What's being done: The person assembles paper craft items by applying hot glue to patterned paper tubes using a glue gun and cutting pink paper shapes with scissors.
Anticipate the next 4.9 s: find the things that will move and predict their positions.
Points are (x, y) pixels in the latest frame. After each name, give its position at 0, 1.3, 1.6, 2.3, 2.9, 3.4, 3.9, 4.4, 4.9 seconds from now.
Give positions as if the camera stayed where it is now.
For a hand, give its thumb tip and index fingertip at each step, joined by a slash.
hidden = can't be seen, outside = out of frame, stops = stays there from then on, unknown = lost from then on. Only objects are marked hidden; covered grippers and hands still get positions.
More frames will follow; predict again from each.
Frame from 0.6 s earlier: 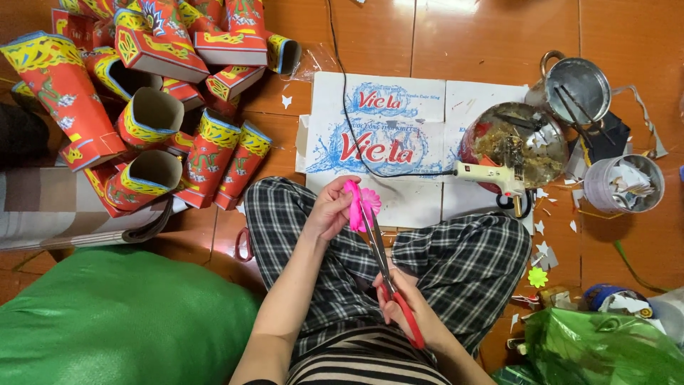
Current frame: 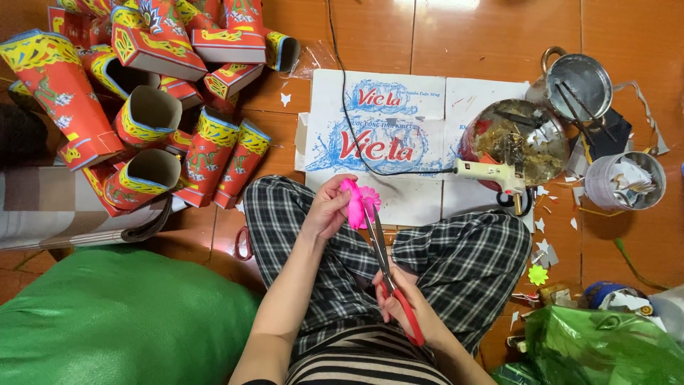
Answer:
red-handled scissors: (387, 276) (396, 270) (396, 271) (397, 252) (394, 251) (385, 254) (392, 259) (394, 262) (399, 270)
pink paper flower: (360, 203) (352, 214) (356, 222) (372, 225) (372, 224) (374, 204) (367, 198) stops
left hand: (350, 193)/(354, 177) (355, 214)/(358, 209) (361, 226)/(356, 224) (382, 231)/(375, 222) (385, 229)/(378, 221) (373, 196)/(371, 194) (359, 190)/(360, 184) stops
right hand: (381, 294)/(369, 281) (413, 275)/(376, 278) (414, 282)/(377, 276) (414, 273)/(374, 251) (410, 264)/(374, 254) (360, 273)/(378, 250) (372, 278)/(386, 252) (374, 281)/(384, 255) (380, 273)/(390, 251)

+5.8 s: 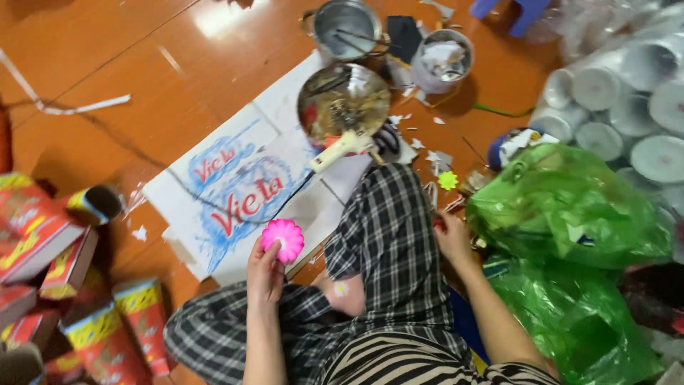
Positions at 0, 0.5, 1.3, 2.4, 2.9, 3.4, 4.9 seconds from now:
red-handled scissors: (411, 257) (445, 240) stops
pink paper flower: (282, 240) (341, 242) (330, 244) (305, 209) (312, 234) (310, 239) (445, 69)
pink paper flower layer: hidden hidden (314, 226) (439, 80) (439, 80) (439, 80) hidden
left hand: (277, 242)/(273, 232) (336, 244)/(338, 231) (312, 235)/(312, 236) (285, 219)/(286, 217) (295, 245)/(292, 239) (301, 259)/(297, 245) (281, 251)/(268, 237)
right hand: (436, 225)/(435, 211) (361, 241)/(355, 235) (325, 241)/(325, 227) (442, 373)/outside (304, 245)/(298, 230) (301, 241)/(307, 255) (457, 60)/(484, 43)

